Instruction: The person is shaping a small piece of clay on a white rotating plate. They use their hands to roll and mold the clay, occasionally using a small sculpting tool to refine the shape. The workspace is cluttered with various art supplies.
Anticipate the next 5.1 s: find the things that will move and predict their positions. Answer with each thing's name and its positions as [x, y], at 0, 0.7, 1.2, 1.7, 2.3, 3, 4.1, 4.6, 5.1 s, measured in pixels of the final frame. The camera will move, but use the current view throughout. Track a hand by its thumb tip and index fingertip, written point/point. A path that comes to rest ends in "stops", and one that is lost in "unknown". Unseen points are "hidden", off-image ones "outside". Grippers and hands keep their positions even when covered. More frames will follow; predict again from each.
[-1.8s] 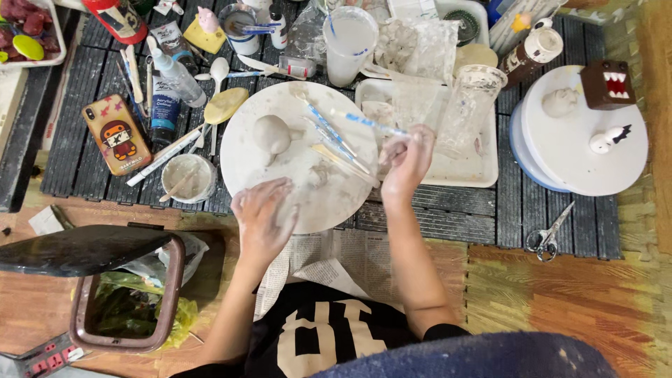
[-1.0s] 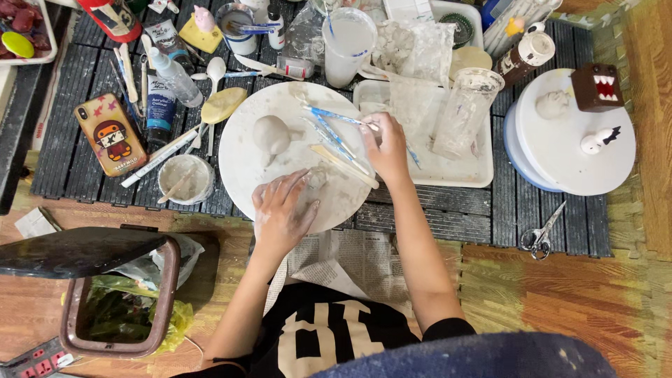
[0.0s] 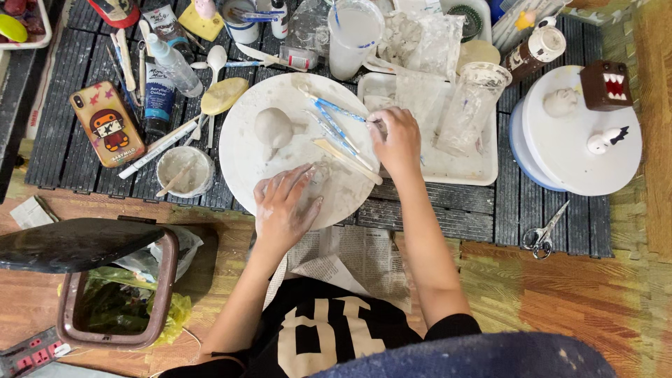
blue-handled sculpting tool: [342, 110] [318, 177] [311, 172] [325, 184] [303, 186] [283, 203] [309, 230] [317, 236] [306, 235]
small thin piece of clay: hidden hidden hidden hidden hidden [337, 204] [340, 219] stops
left hand: [318, 202]/[310, 173] [333, 193]/[324, 168] [326, 200]/[328, 192] [336, 210]/[333, 198] [327, 201]/[322, 204] [311, 203]/[312, 198] [337, 221]/[331, 213] stops
right hand: [369, 125]/[372, 120] [355, 183]/[354, 184] [334, 218]/[342, 185] [335, 222]/[341, 190] [331, 213]/[343, 204] [342, 218]/[351, 214] [343, 219]/[353, 210] [346, 218]/[355, 213] [343, 216]/[358, 214]

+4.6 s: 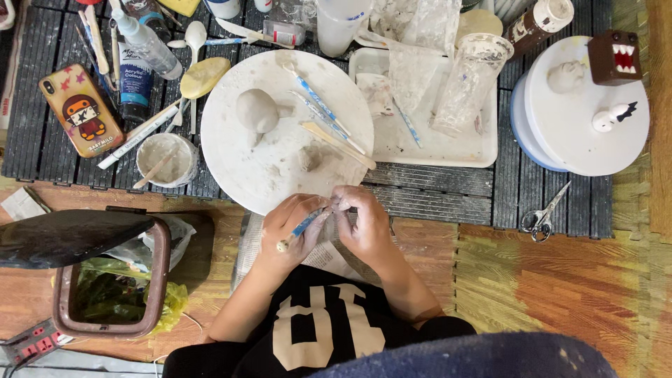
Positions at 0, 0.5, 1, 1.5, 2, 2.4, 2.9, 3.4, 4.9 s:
blue-handled sculpting tool: [304, 225] [292, 224] [301, 234] [305, 239] [282, 213] [281, 221] [280, 201] [277, 214] [278, 179]
small thin piece of clay: [333, 204] [330, 201] [336, 204] [333, 204] [323, 210] [323, 207] [324, 214] [329, 212] [317, 229]
left hand: [329, 212]/[322, 201] [324, 209]/[319, 201] [330, 215]/[323, 205] [329, 217]/[322, 204] [315, 205]/[308, 203] [315, 209]/[309, 204] [310, 207]/[308, 201] [309, 211]/[309, 210] [287, 193]/[305, 199]
right hand: [335, 204]/[344, 199] [332, 202]/[347, 200] [335, 208]/[349, 194] [332, 208]/[345, 195] [322, 211]/[335, 206] [326, 210]/[341, 200] [329, 213]/[333, 210] [332, 218]/[341, 207] [368, 230]/[358, 228]

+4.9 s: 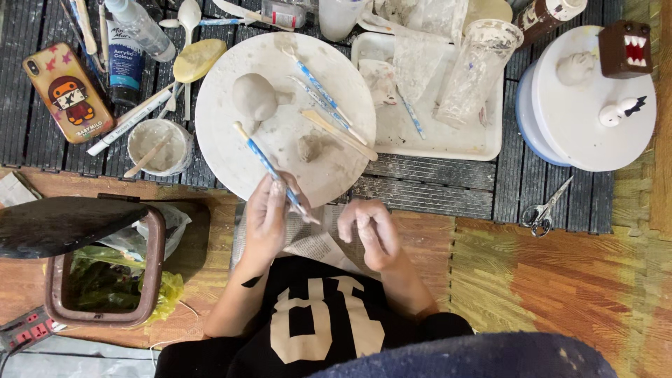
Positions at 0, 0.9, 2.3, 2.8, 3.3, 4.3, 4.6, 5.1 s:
blue-handled sculpting tool: [270, 168] [279, 201] [218, 236] [266, 155] [294, 166] [313, 161] [319, 159] [319, 159]
small thin piece of clay: [311, 219] [327, 218] [286, 236] [330, 203] [329, 197] hidden hidden [311, 184]
left hand: [280, 182]/[298, 189] [303, 208]/[307, 203] [243, 224]/[263, 229] [288, 163]/[277, 170] [293, 182]/[270, 171] [277, 175]/[275, 171] [272, 176]/[270, 172] [306, 185]/[304, 177]
right hand: [363, 221]/[354, 218] [327, 225]/[344, 208] [294, 237]/[295, 241] [338, 206]/[336, 209] [341, 201]/[329, 202] [331, 188]/[327, 180] [317, 174]/[322, 166] [315, 189]/[318, 180]

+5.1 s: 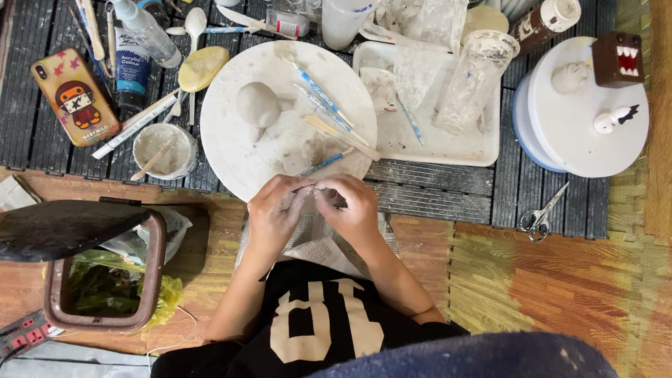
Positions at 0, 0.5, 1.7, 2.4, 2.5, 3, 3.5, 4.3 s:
small thin piece of clay: [314, 187] [313, 192] [330, 207] [330, 211] [328, 212] [338, 209] [330, 211] [330, 202]
left hand: [309, 188]/[307, 181] [307, 190]/[305, 181] [304, 203]/[308, 208] [324, 216]/[322, 206] [325, 216]/[322, 206] [335, 214]/[329, 203] [326, 209]/[321, 204] [326, 202]/[319, 199]
right hand: [317, 192]/[320, 184] [320, 196]/[322, 189] [341, 215]/[354, 197] [336, 219]/[346, 203] [335, 216]/[347, 200] [339, 213]/[354, 190] [332, 215]/[358, 196] [333, 208]/[338, 195]

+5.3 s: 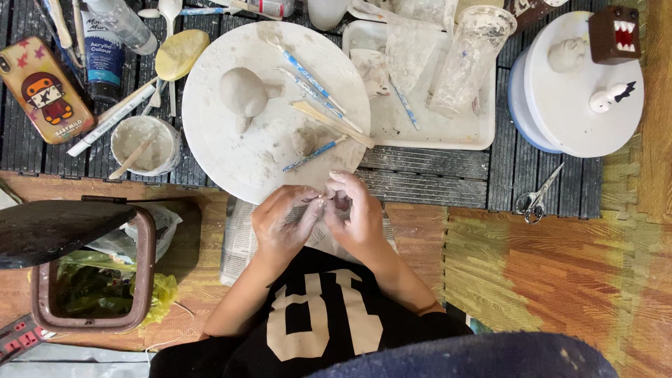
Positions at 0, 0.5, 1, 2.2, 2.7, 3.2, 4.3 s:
small thin piece of clay: [323, 196] [308, 193] [285, 192] [326, 204] [335, 218] [329, 216] [326, 206]
left hand: [323, 200]/[312, 192] [297, 191]/[296, 185] [277, 189]/[272, 180] [315, 210]/[313, 201] [325, 217]/[325, 205] [324, 217]/[324, 208] [324, 217]/[319, 211]
right hand: [325, 200]/[337, 173] [336, 199]/[339, 183] [371, 202]/[374, 185] [337, 213]/[348, 204] [332, 228]/[343, 205] [331, 225]/[332, 206] [333, 208]/[338, 201]

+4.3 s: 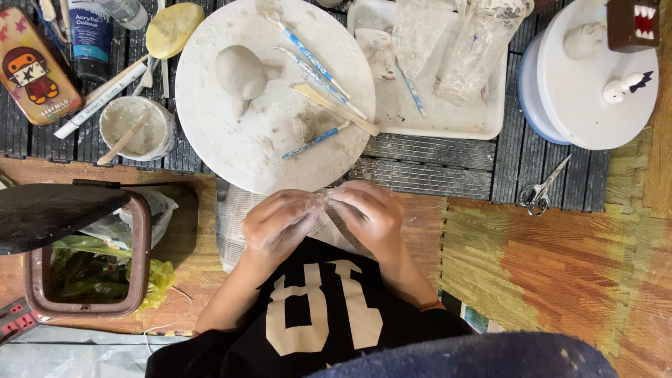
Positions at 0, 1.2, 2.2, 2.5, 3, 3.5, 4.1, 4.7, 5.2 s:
small thin piece of clay: [322, 195] [319, 202] [306, 196] [312, 197] [305, 199] [278, 185] hidden hidden hidden
newspaper sheet: [320, 225] [320, 225] [320, 225] [320, 225] [320, 225] [320, 225] [320, 206] [315, 212] [312, 214]
left hand: [320, 206]/[315, 200] [306, 196]/[299, 191] [308, 203]/[299, 193] [314, 203]/[305, 190] [301, 193]/[297, 185] [269, 182]/[266, 174] [315, 222]/[325, 201] [292, 230]/[291, 238] [302, 222]/[302, 215]
right hand: [330, 197]/[335, 190] [336, 202]/[341, 207] [311, 200]/[314, 193] [314, 201]/[319, 195] [315, 211]/[314, 204] [361, 184]/[364, 193] [356, 201]/[347, 201] [335, 202]/[330, 197] [328, 201]/[323, 199]

